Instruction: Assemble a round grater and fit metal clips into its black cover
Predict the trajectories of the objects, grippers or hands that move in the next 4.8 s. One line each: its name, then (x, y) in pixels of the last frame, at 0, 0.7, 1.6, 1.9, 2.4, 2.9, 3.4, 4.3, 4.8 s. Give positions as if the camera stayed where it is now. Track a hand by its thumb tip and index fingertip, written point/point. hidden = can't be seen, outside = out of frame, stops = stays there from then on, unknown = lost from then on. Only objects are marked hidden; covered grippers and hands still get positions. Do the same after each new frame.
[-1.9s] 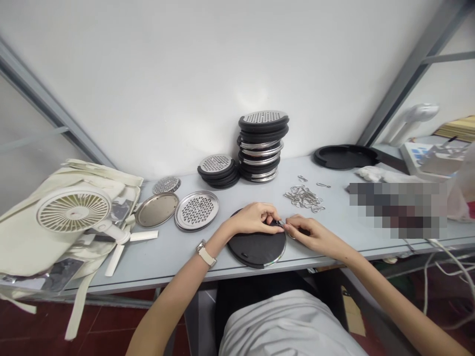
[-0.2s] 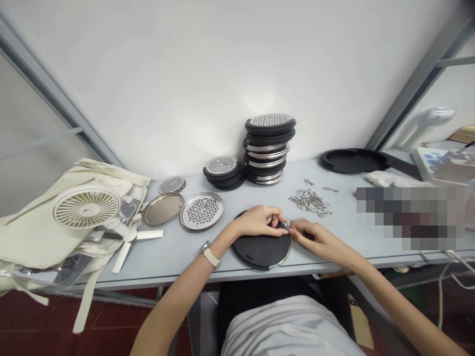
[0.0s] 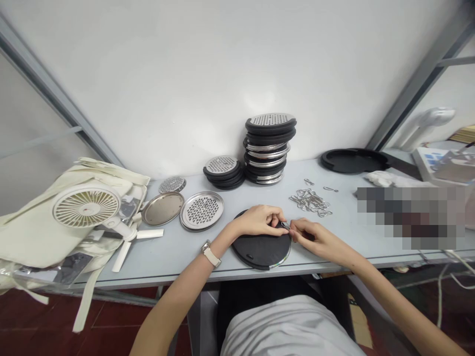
right hand: (290, 232)/(300, 242) (292, 235)/(300, 242) (291, 230)/(299, 240) (294, 224)/(304, 238) (291, 227)/(292, 237) (289, 227)/(289, 238) (290, 229)/(299, 243) (290, 229)/(299, 243) (291, 229)/(295, 240)

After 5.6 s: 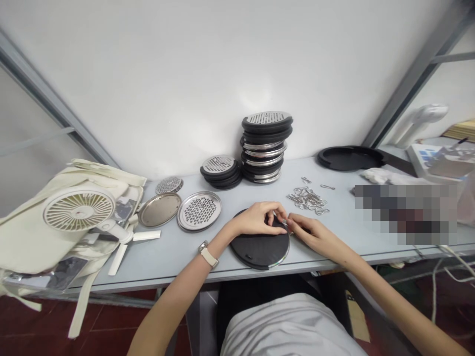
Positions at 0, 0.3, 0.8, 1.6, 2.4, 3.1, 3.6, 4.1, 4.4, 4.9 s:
right hand: (288, 223)/(290, 234) (281, 220)/(279, 229) (284, 224)/(287, 236) (289, 228)/(295, 238) (290, 229)/(296, 239) (288, 227)/(291, 240) (288, 228)/(301, 243) stops

